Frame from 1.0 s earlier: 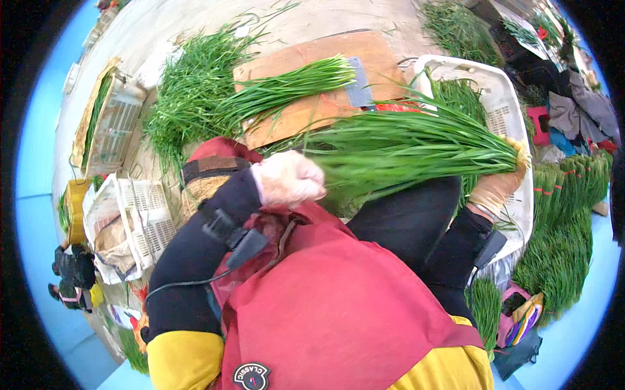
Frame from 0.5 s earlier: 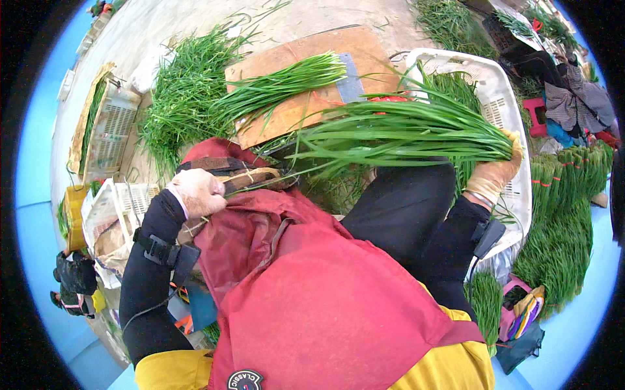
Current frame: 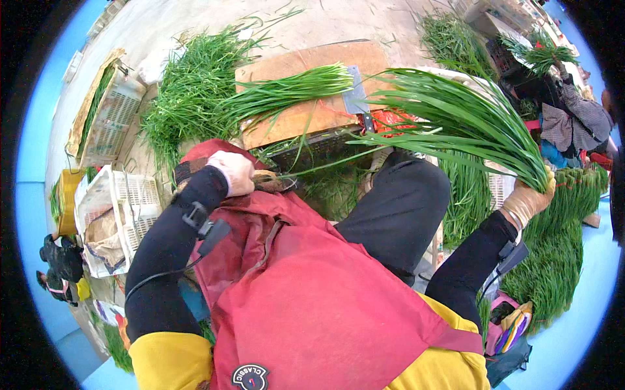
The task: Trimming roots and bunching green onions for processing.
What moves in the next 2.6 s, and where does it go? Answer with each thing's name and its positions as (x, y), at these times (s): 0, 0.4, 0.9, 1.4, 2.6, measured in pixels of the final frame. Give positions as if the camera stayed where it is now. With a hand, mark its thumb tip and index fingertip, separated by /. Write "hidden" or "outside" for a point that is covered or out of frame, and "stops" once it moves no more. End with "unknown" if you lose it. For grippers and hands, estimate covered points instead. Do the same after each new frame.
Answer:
bunch of long leafy green onions: (467, 122) (480, 131) (486, 137) (435, 104) (306, 51)
left hand: (249, 183)/(243, 180) (262, 185)/(258, 181) (274, 158)/(262, 154) (411, 158)/(412, 60) (281, 67)/(289, 41)
right hand: (553, 181)/(550, 171) (560, 188)/(559, 178) (565, 190)/(563, 175) (460, 73)/(465, 48) (355, 144)/(351, 130)

